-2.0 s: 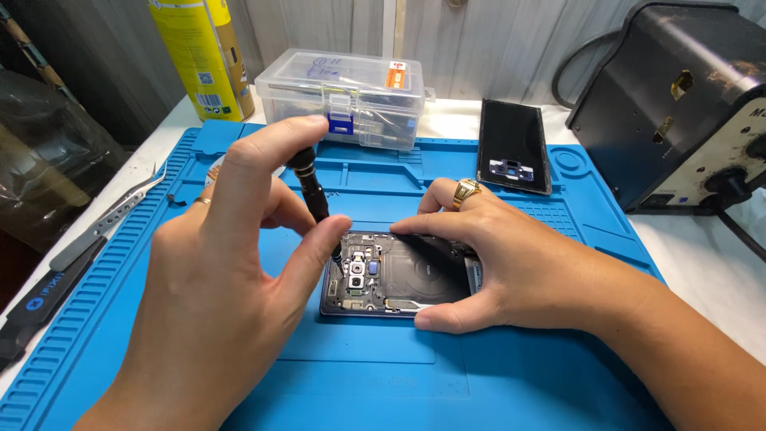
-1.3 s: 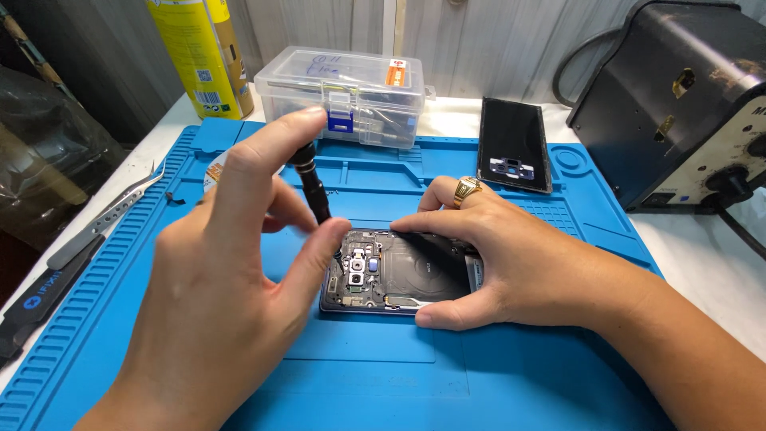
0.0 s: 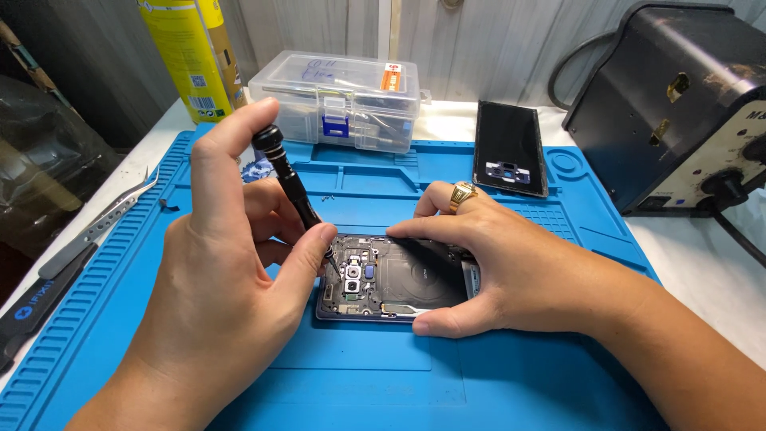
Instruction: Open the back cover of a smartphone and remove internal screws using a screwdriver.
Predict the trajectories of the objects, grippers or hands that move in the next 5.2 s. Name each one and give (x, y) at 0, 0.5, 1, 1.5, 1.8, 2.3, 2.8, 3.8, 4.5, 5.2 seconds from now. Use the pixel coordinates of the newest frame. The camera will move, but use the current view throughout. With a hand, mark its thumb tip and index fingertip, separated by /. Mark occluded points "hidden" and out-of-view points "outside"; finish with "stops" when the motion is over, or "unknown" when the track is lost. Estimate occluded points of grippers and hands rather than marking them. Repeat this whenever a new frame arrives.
black precision screwdriver: (297, 196) (269, 130) (276, 155) (303, 191) (336, 195) (324, 188) (319, 187) (290, 150) (255, 154) (289, 235)
left hand: (321, 237)/(264, 104) (294, 151)/(268, 120) (298, 181)/(235, 79) (321, 227)/(270, 105) (341, 239)/(335, 112) (330, 214)/(311, 100) (328, 211)/(310, 99) (312, 181)/(263, 73) (283, 185)/(237, 102) (313, 276)/(254, 147)

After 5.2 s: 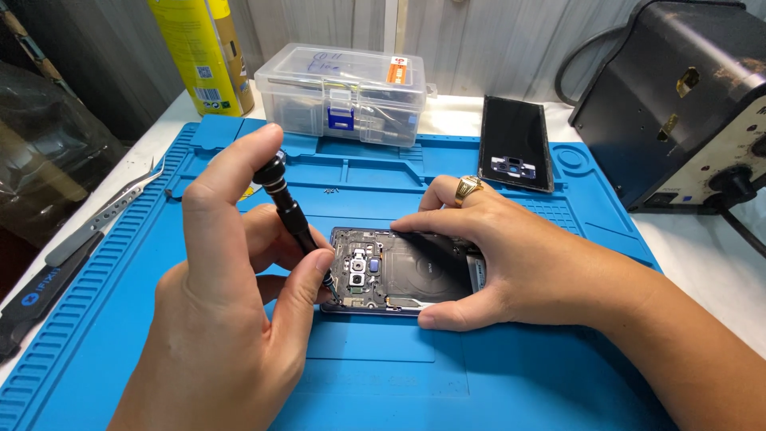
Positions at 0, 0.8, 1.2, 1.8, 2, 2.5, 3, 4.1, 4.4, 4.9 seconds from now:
black precision screwdriver: (297, 225) (321, 226) (313, 223) (310, 220) (312, 217) (305, 226) (297, 228) (280, 199) (272, 124) (275, 137)
left hand: (320, 267)/(264, 135) (318, 254)/(303, 131) (333, 250)/(299, 140) (330, 240)/(299, 129) (327, 237)/(297, 129) (322, 248)/(288, 132) (312, 261)/(274, 144) (310, 230)/(222, 95) (295, 128)/(270, 108) (302, 153)/(263, 95)

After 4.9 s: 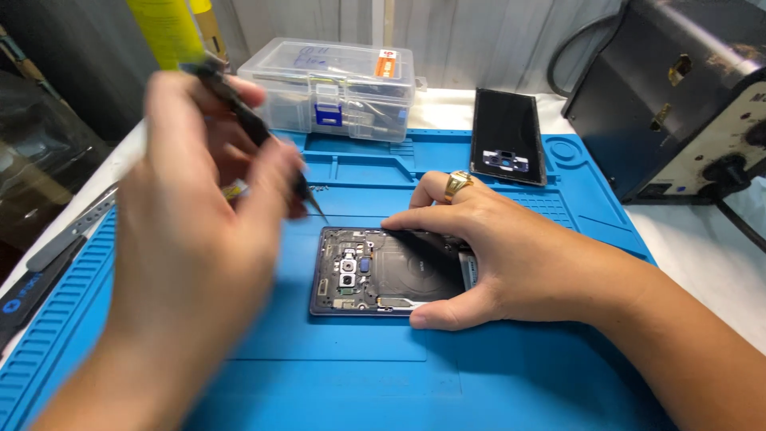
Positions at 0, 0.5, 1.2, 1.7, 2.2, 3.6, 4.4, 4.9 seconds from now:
black precision screwdriver: (260, 134) (317, 229) (346, 223) (352, 218) (341, 223) (327, 233) stops
left hand: (288, 150)/(246, 90) (343, 262)/(288, 139) (372, 249)/(351, 148) (369, 243)/(355, 138) (352, 245)/(331, 131) (359, 270)/(299, 140) (335, 270)/(317, 140) (340, 276)/(304, 143)
right hand: (414, 326)/(387, 234) (413, 326)/(388, 236) (416, 323)/(384, 233) (417, 325)/(387, 238) (417, 326)/(389, 236) (417, 325)/(388, 236) (374, 309)/(380, 238) (373, 307)/(380, 238)

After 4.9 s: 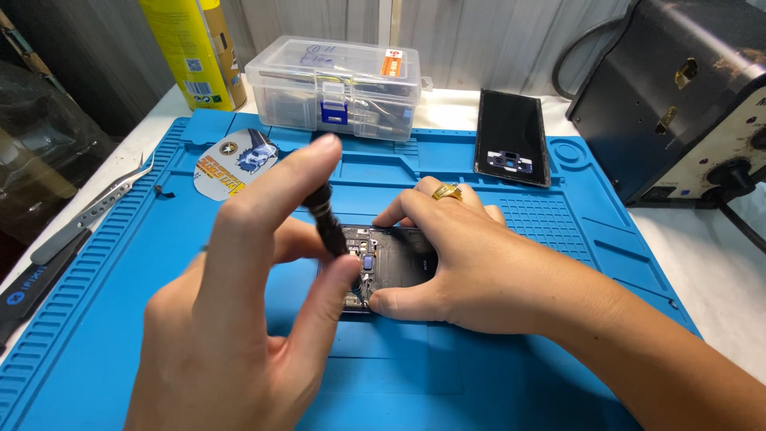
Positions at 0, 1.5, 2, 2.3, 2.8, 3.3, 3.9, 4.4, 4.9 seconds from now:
black precision screwdriver: (335, 237) (282, 104) (343, 147) (360, 154) (380, 156) (387, 163) (388, 156) stops
left hand: (343, 277)/(309, 142) (306, 102)/(277, 88) (358, 160)/(319, 54) (377, 169)/(341, 69) (392, 178)/(378, 60) (403, 189)/(399, 76) (397, 179)/(394, 58) (391, 172)/(389, 56) (391, 176)/(388, 53)
right hand: (375, 308)/(383, 239) (392, 296)/(393, 233) (399, 296)/(391, 235) (398, 297)/(390, 234) (404, 295)/(393, 236) (408, 292)/(398, 238) (416, 285)/(401, 239) stops

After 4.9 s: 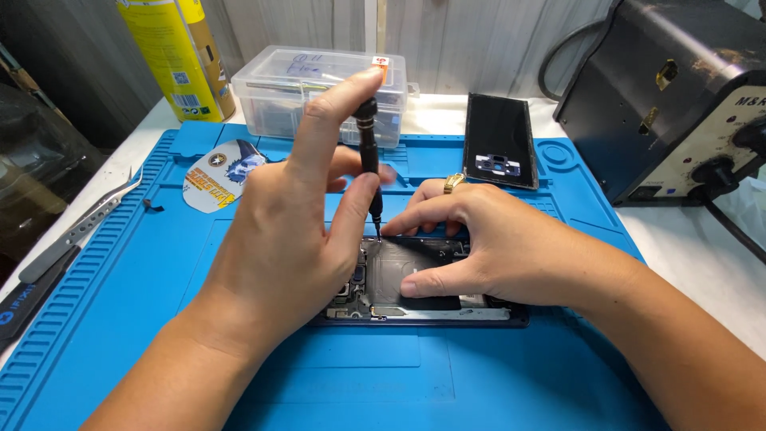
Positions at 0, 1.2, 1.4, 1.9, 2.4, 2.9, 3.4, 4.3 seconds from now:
black precision screwdriver: (371, 163) (271, 119) (264, 121) (341, 145) (373, 169) (400, 176) (390, 174) (384, 172)
opened smartphone with exposed internals: (414, 279) (413, 282) (413, 282) (406, 286) (382, 292) stops
left hand: (375, 184)/(364, 65) (295, 129)/(269, 100) (290, 121)/(252, 110) (356, 152)/(315, 64) (382, 187)/(362, 74) (398, 199)/(413, 81) (402, 189)/(400, 85) (394, 186)/(391, 77)
right hand: (404, 293)/(388, 248) (413, 274)/(394, 234) (449, 228)/(444, 221) (476, 240)/(471, 241) (455, 253)/(451, 253) (453, 251)/(451, 253) (453, 251)/(451, 253) (449, 254)/(440, 256)

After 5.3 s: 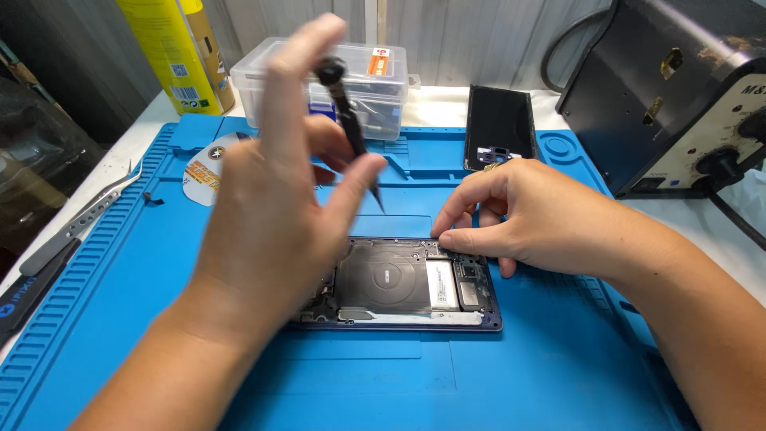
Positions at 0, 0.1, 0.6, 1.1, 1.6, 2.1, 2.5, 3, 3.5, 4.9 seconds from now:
black precision screwdriver: (353, 132) (316, 114) (366, 163) (363, 152) (261, 110) (362, 152) (391, 178) (422, 187) (415, 179) (409, 177)
left hand: (374, 161)/(320, 25) (340, 136)/(291, 31) (386, 185)/(375, 146) (387, 178)/(373, 134) (283, 119)/(257, 94) (375, 171)/(327, 55) (401, 202)/(375, 79) (433, 219)/(444, 96) (423, 197)/(430, 83) (417, 202)/(419, 79)

